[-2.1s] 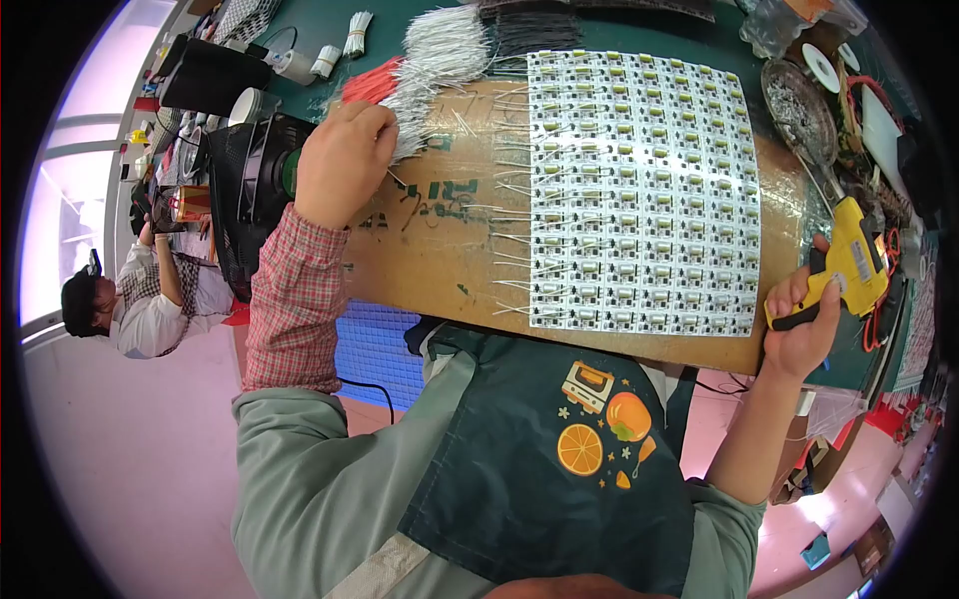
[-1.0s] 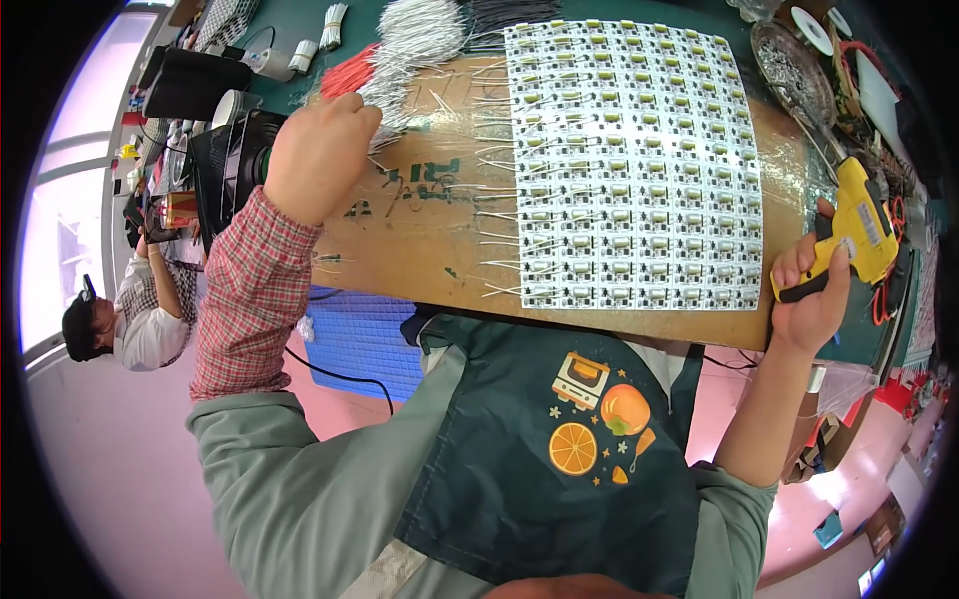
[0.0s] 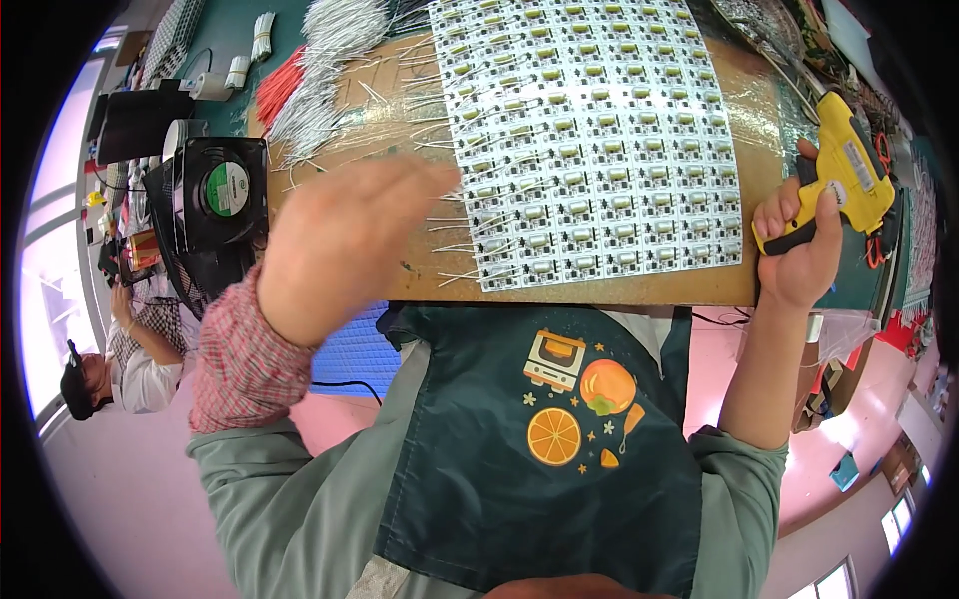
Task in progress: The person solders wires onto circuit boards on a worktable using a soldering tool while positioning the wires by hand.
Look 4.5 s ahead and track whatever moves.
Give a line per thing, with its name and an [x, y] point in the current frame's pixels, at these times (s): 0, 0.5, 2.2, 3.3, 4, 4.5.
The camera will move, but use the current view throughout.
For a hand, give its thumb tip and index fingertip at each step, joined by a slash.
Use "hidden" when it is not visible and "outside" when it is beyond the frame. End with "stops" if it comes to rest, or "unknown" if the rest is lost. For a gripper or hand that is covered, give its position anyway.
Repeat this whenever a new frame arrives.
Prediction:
yellow soldering gun: [802, 227] [727, 322] [686, 350] [691, 368] [686, 362] [698, 383]
left hand: [393, 208]/[434, 169] [497, 242]/[542, 209] [520, 234]/[551, 216] [518, 245]/[555, 228] [518, 244]/[555, 227] [512, 252]/[550, 235]

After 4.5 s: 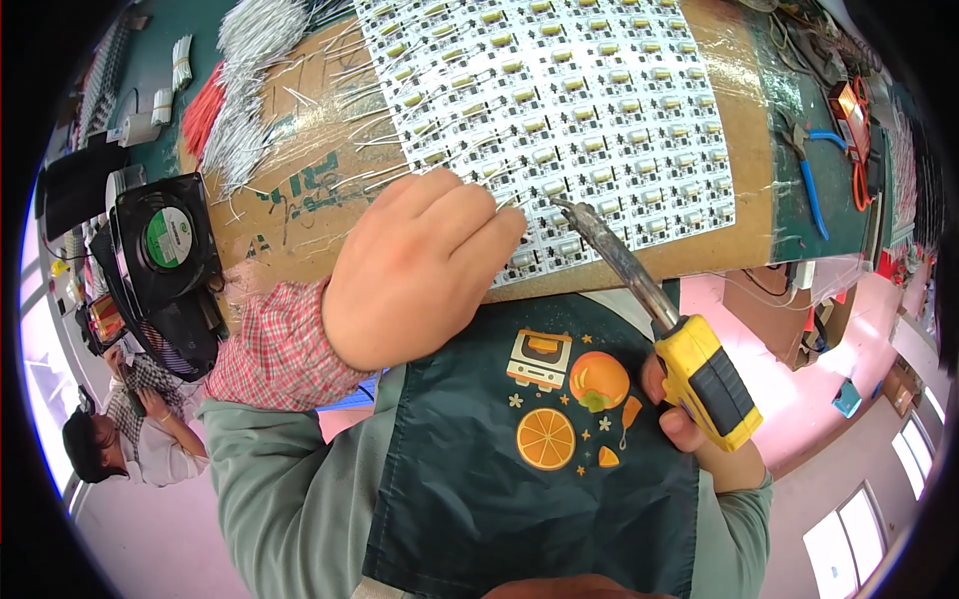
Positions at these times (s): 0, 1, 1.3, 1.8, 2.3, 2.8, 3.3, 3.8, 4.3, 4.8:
yellow soldering gun: [695, 352] [682, 345] [681, 344] [689, 350] [689, 350] [687, 348] [681, 345] [696, 352] [727, 310] [734, 177]
white circuit board panel: [553, 102] [553, 102] [553, 102] [553, 102] [553, 102] [553, 102] [553, 102] [553, 102] [553, 102] [539, 76]
small bunch of white wires: hidden hidden hidden hidden hidden hidden hidden hidden [529, 255] [508, 262]
left hand: [476, 247]/[515, 223] [495, 255]/[524, 233] [495, 255]/[524, 233] [497, 256]/[522, 234] [489, 258]/[518, 238] [497, 256]/[526, 238] [491, 257]/[523, 238] [491, 256]/[526, 236] [492, 253]/[516, 237] [457, 267]/[495, 248]
right hand: [647, 419]/[647, 387] [644, 417]/[636, 367] [645, 415]/[635, 367] [648, 421]/[635, 366] [651, 423]/[636, 367] [653, 420]/[636, 367] [650, 417]/[636, 369] [662, 420]/[649, 382] [679, 399]/[664, 330] [713, 297]/[666, 175]

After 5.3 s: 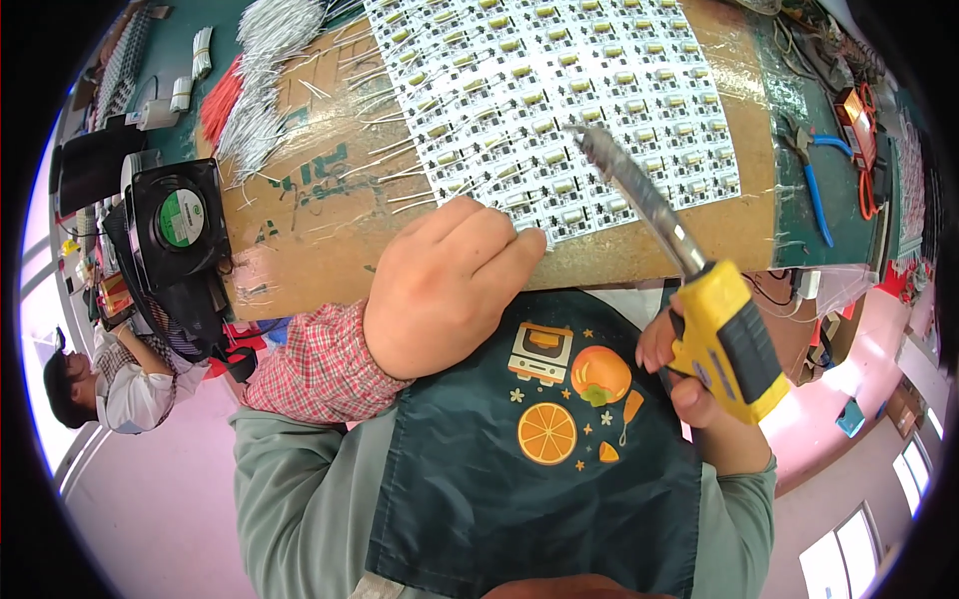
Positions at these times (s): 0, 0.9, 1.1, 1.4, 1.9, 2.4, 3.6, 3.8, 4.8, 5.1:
yellow soldering gun: [722, 310] [690, 345] [689, 342] [690, 342] [700, 357] [696, 356] [691, 353] [705, 360] [716, 357] [711, 354]
small bunch of white wires: [524, 250] [544, 243] [545, 243] [546, 243] hidden hidden hidden hidden hidden hidden
left hand: [496, 261]/[535, 240] [509, 244]/[533, 233] [510, 245]/[531, 232] [512, 245]/[532, 231] [517, 250]/[536, 237] [508, 262]/[541, 240] [517, 260]/[543, 235] [517, 261]/[543, 236] [555, 257]/[588, 231] [557, 256]/[587, 231]
right hand: [678, 411]/[669, 308] [654, 408]/[656, 390] [655, 405]/[657, 393] [652, 408]/[658, 392] [660, 414]/[662, 395] [660, 419]/[651, 381] [653, 417]/[647, 370] [665, 419]/[657, 369] [677, 412]/[682, 394] [668, 412]/[678, 395]

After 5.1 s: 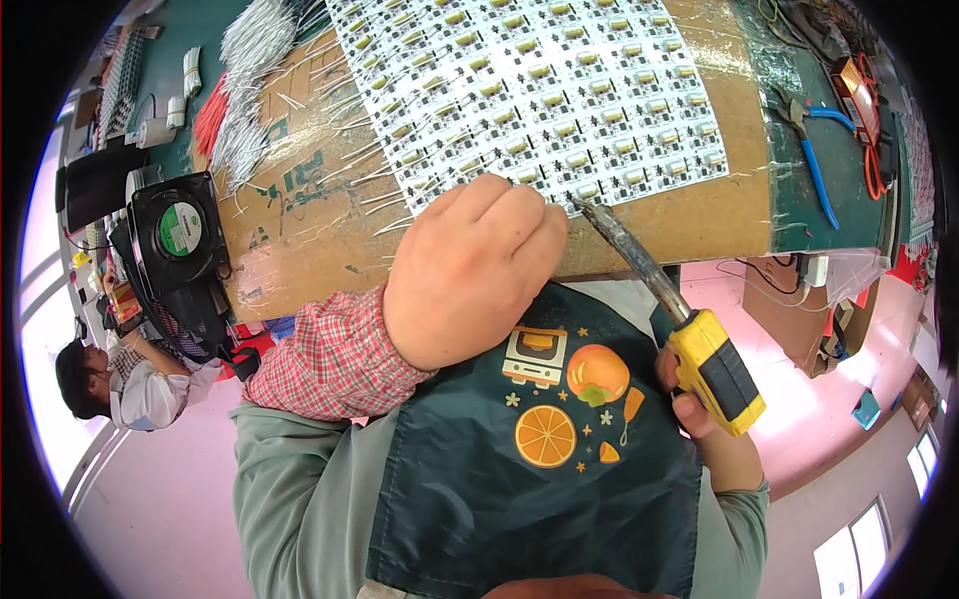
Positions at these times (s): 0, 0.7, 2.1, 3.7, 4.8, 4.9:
yellow soldering gun: [704, 344] [708, 346] [697, 333] [710, 331] [690, 323] [689, 323]
left hand: [524, 246]/[553, 218] [526, 243]/[551, 219] [530, 222]/[551, 207] [528, 219]/[543, 209] [512, 200]/[533, 191] [512, 200]/[533, 191]
right hand: [656, 405]/[671, 387] [654, 404]/[670, 386] [652, 392]/[664, 383] [660, 396]/[669, 378] [642, 382]/[656, 379] [644, 383]/[657, 379]

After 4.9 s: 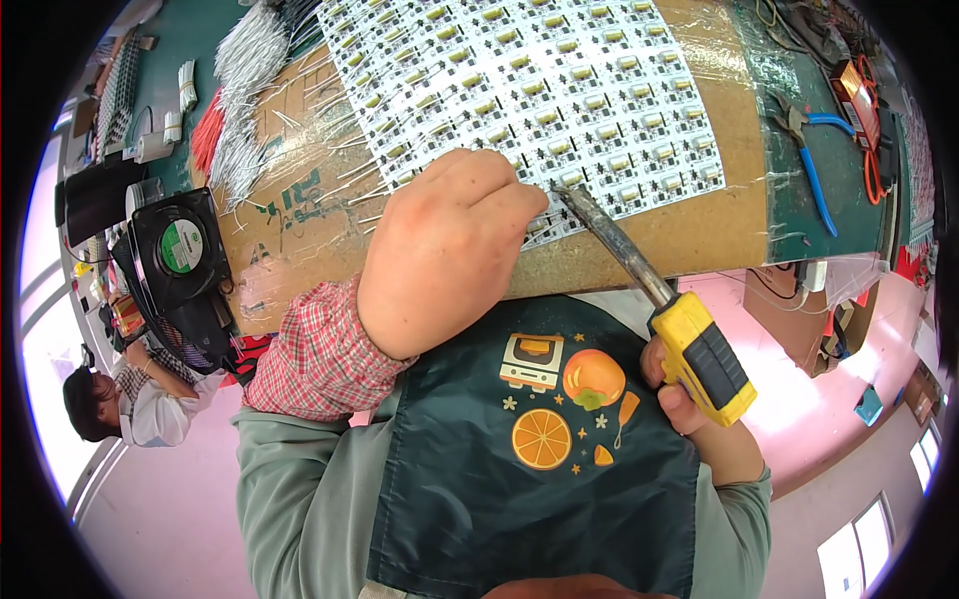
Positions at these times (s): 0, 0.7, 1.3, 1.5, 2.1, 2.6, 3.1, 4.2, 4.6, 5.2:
yellow soldering gun: [689, 329] [715, 332] [685, 331] [684, 331] [719, 336] [920, 204] [835, 108] [830, 143] stops
white circuit board panel: [518, 79] [518, 79] [518, 79] [518, 79] [518, 79] [518, 79] [509, 76] [509, 99] stops
right hand: [645, 390]/[657, 385] [660, 397]/[667, 378] [640, 391]/[647, 380] [640, 390]/[647, 378] [665, 401]/[667, 376] [877, 243]/[870, 134] [810, 146]/[777, 91] [809, 195]/[766, 118] stops

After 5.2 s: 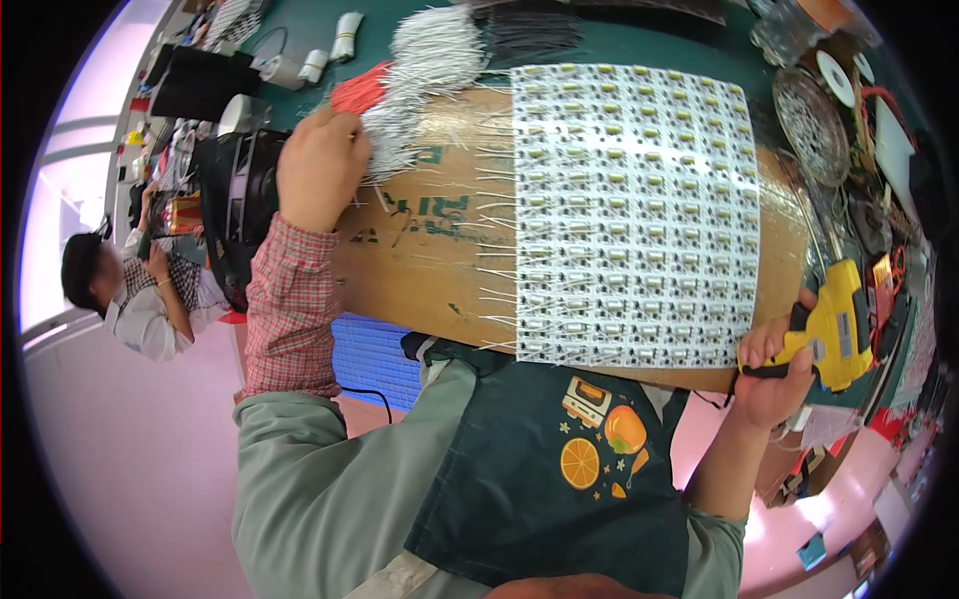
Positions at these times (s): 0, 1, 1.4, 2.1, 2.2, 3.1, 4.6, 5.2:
yellow soldering gun: [838, 317] [841, 313] [841, 312] [840, 310] [840, 311] [839, 307] [693, 454] [700, 455]
small bunch of white wires: hidden [417, 171] [428, 173] [438, 174] [440, 174] [414, 159] hidden hidden
left hand: [360, 133]/[355, 130] [391, 166]/[400, 159] [392, 169]/[404, 160] [397, 171]/[414, 159] [407, 172]/[410, 165] [402, 141]/[407, 131] [574, 343]/[609, 329] [580, 340]/[608, 325]
right hand: [809, 352]/[801, 289] [812, 354]/[795, 285] [811, 352]/[795, 284] [810, 350]/[794, 282] [809, 350]/[793, 281] [809, 346]/[794, 277] [644, 491]/[653, 480] [656, 495]/[659, 480]

